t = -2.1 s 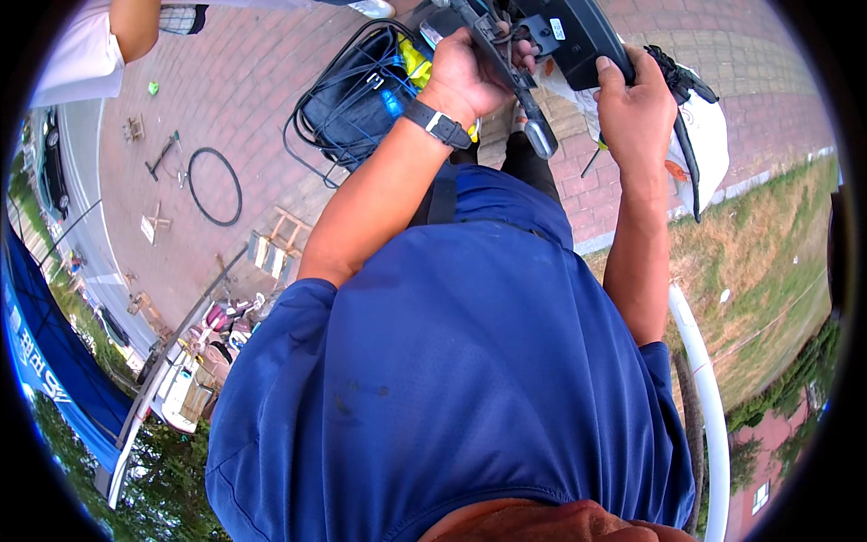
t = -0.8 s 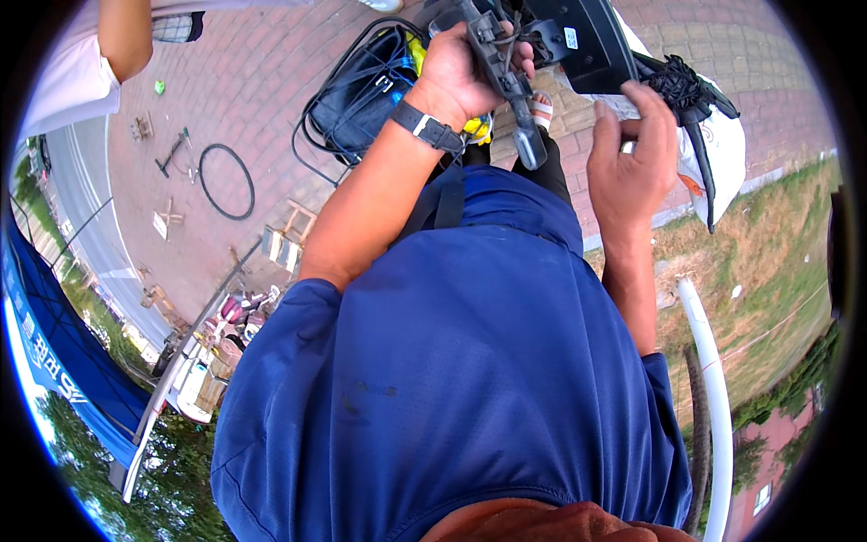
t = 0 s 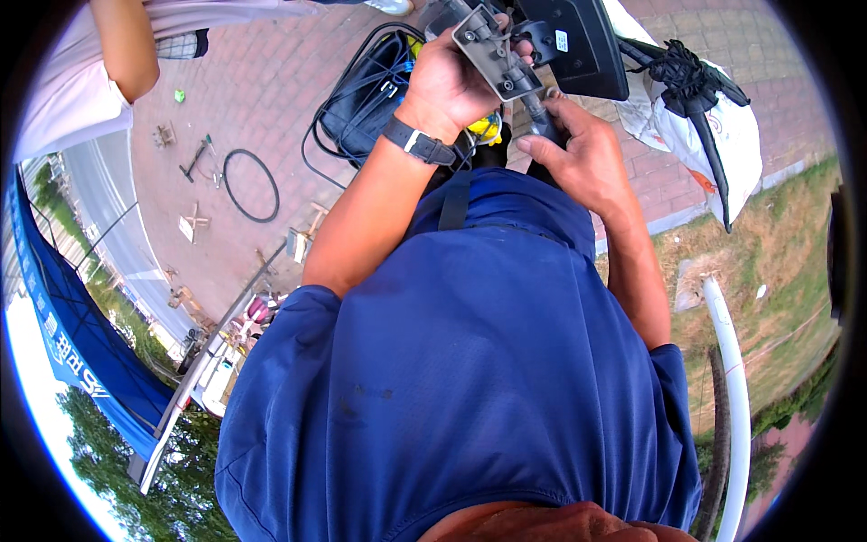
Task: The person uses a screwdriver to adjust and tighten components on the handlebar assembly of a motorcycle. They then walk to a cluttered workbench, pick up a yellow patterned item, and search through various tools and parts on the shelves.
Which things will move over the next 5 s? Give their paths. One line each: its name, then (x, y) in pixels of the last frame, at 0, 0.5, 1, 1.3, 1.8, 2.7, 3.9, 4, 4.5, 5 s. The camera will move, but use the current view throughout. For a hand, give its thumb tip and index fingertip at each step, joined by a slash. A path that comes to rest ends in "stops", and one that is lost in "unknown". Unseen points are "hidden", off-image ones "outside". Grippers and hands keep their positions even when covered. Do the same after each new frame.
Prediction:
green and yellow screwdriver: hidden hidden hidden hidden (555, 86) (556, 111) (579, 92) (566, 93) (571, 69) (591, 48)
black mounting bracket with bar: (497, 56) (488, 65) (491, 60) (498, 64) (511, 62) (514, 59) (523, 57) (520, 57) (535, 40) (562, 20)
left hand: (462, 21)/(504, 21) (454, 28)/(501, 23) (456, 26)/(504, 21) (457, 24)/(504, 20) (464, 22)/(512, 20) (467, 23)/(514, 20) (473, 25)/(515, 20) (473, 23)/(515, 20) (483, 25)/(518, 21) (485, 30)/(517, 27)
right hand: (524, 144)/(540, 110) (539, 136)/(553, 103) (539, 138)/(552, 102) (582, 140)/(593, 93) (634, 91)/(628, 53) (567, 160)/(578, 107) (586, 145)/(600, 104) (577, 138)/(593, 105) (564, 112)/(574, 96) (592, 95)/(582, 82)

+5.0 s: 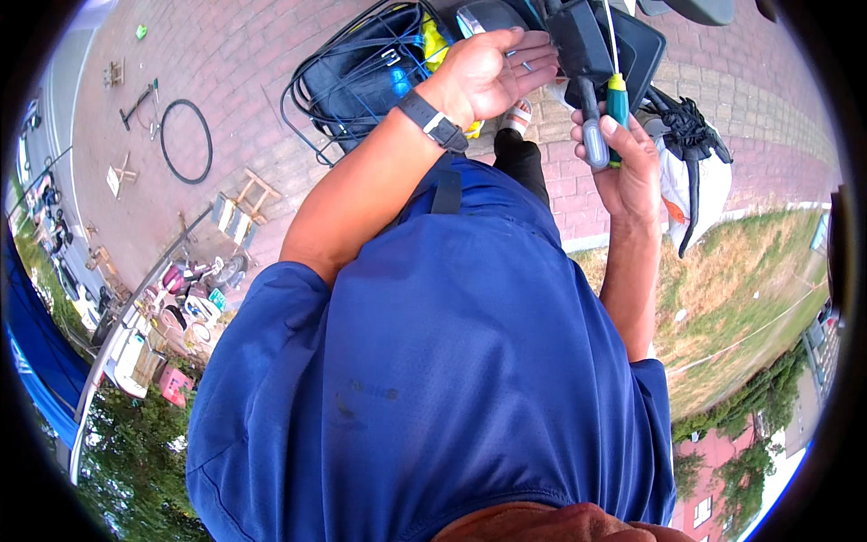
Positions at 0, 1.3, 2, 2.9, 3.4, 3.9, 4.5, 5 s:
green and yellow screwdriver: (616, 81) (549, 78) (578, 180) (504, 137) (539, 125) (538, 126) (528, 126) (514, 144)
black mounting bracket with bar: (578, 45) (508, 56) (509, 82) stops
left hand: (521, 32)/(547, 40) (488, 164)/(503, 162) (484, 187)/(491, 179) (441, 99)/(443, 102) (436, 62)/(433, 59) (438, 64)/(439, 60) (454, 62)/(446, 64) (505, 135)/(505, 146)
right hand: (607, 121)/(595, 106) (538, 112)/(560, 89) (571, 201)/(582, 188) (514, 154)/(518, 147) (542, 142)/(547, 135) (543, 143)/(546, 136) (530, 141)/(535, 133) (514, 159)/(520, 151)

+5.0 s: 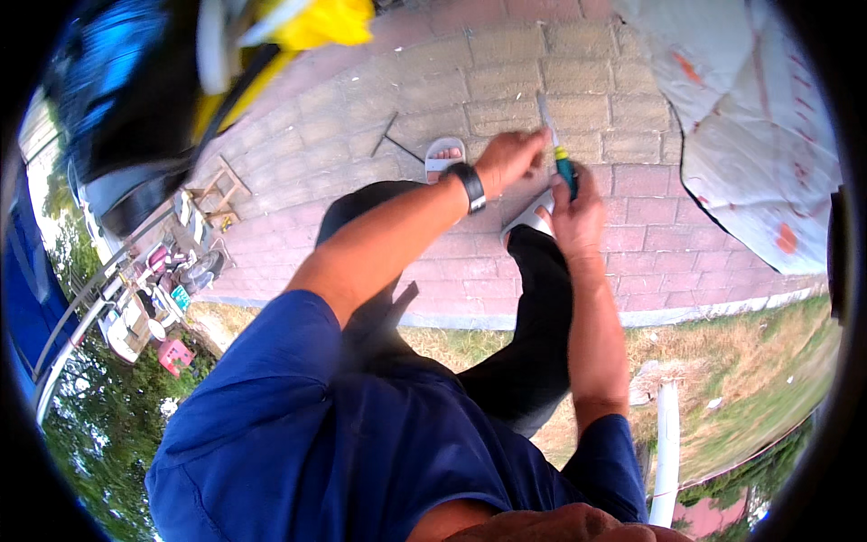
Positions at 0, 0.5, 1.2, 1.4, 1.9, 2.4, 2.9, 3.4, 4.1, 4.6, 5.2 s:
green and yellow screwdriver: (559, 152) (590, 329) hidden hidden hidden hidden hidden hidden hidden hidden hidden
left hand: (544, 132)/(543, 155) (591, 362)/(574, 342) unknown
right hand: (557, 180)/(571, 168) (549, 388)/(583, 349) unknown

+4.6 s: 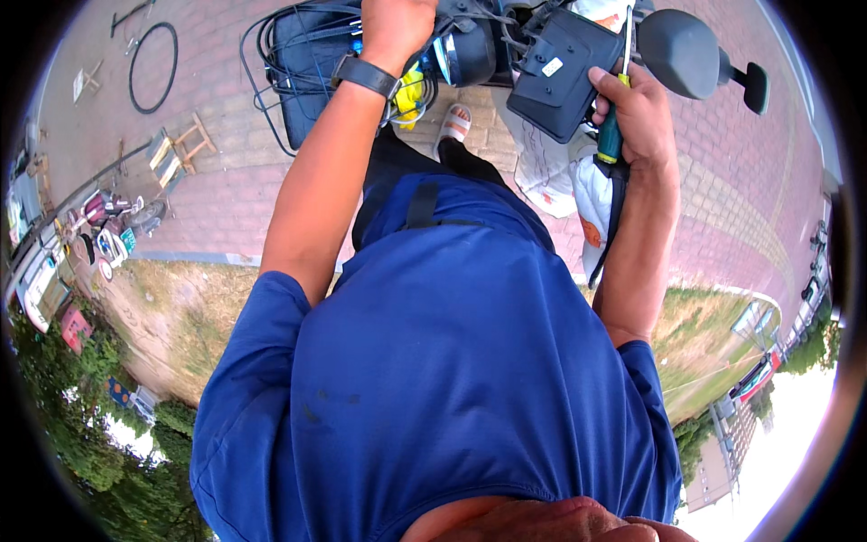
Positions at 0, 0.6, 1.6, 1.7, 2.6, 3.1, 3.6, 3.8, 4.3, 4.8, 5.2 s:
green and yellow screwdriver: (622, 81) (621, 85) (618, 84) (619, 84) (622, 80) (623, 82) (612, 81) (609, 78) (601, 76) (590, 82) (586, 83)
black display panel: (564, 76) (564, 77) (565, 71) (564, 71) (563, 69) (562, 70) (570, 65) (572, 55) (564, 43) (553, 44) (542, 50)
black mounting bracket with bar: (451, 14) (473, 9) (452, 16) stops
left hand: outside (481, 17)/outside (527, 72)/(524, 66) (529, 70)/(525, 63) (538, 74)/(529, 58) (532, 71)/(528, 63) (538, 65)/(542, 60) (545, 60)/(551, 54) (555, 56)/(555, 52) (551, 54)/(552, 52) (551, 26)/(563, 46)
right hand: (594, 73)/(594, 77) (591, 74)/(592, 80) (590, 79)/(591, 80) (591, 78)/(592, 78) (596, 75)/(595, 75) (593, 72)/(595, 73) (585, 77)/(586, 68) (584, 79)/(587, 59) (570, 74)/(585, 54) (548, 87)/(578, 56) (544, 90)/(575, 55)

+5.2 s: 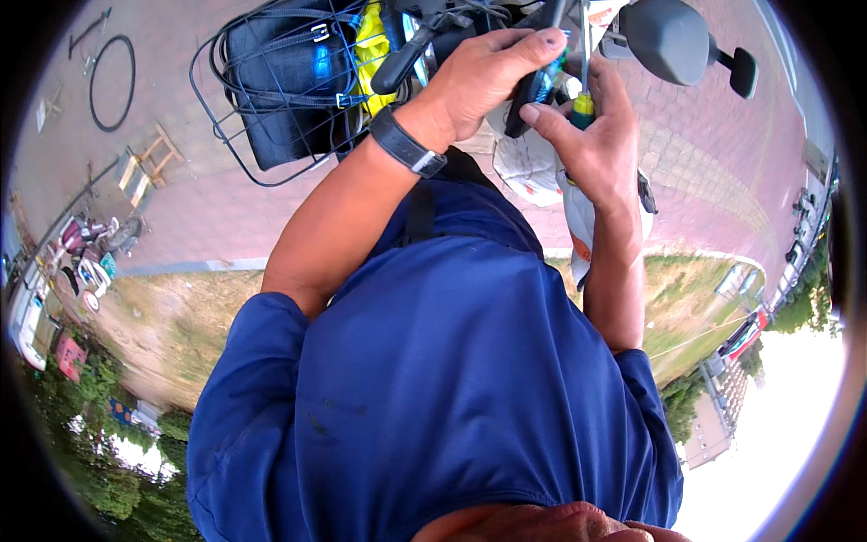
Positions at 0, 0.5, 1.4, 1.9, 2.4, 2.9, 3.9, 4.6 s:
green and yellow screwdriver: (584, 100) (630, 113) (608, 77) (598, 84) (595, 79) (580, 74) stops
black display panel: (540, 70) (550, 75) (579, 72) (570, 71) (570, 65) (554, 61) stops
left hand: (550, 39)/(558, 54) (538, 42)/(561, 57) (560, 86)/(569, 94) (568, 84)/(579, 91) (572, 88)/(581, 97) (568, 85)/(579, 95) (549, 69)/(565, 82) (553, 72)/(571, 88)
right hand: (537, 109)/(571, 65) (604, 98)/(603, 77) (573, 80)/(585, 49) (553, 84)/(585, 50) (550, 76)/(587, 42) (536, 71)/(573, 25) (540, 73)/(570, 30) (540, 73)/(567, 35)

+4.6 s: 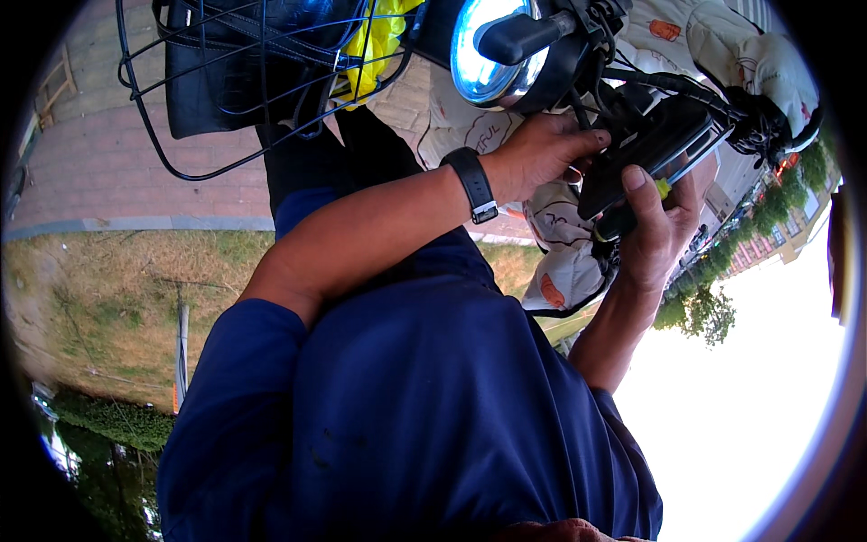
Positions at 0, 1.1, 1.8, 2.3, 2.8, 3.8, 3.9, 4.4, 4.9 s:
left hand: (603, 136)/(602, 150) (602, 145)/(597, 156) (604, 150)/(598, 158) (604, 151)/(600, 158) (601, 142)/(601, 155) (595, 144)/(594, 158) (589, 151)/(584, 166) (540, 146)/(538, 157) (516, 152)/(514, 161)

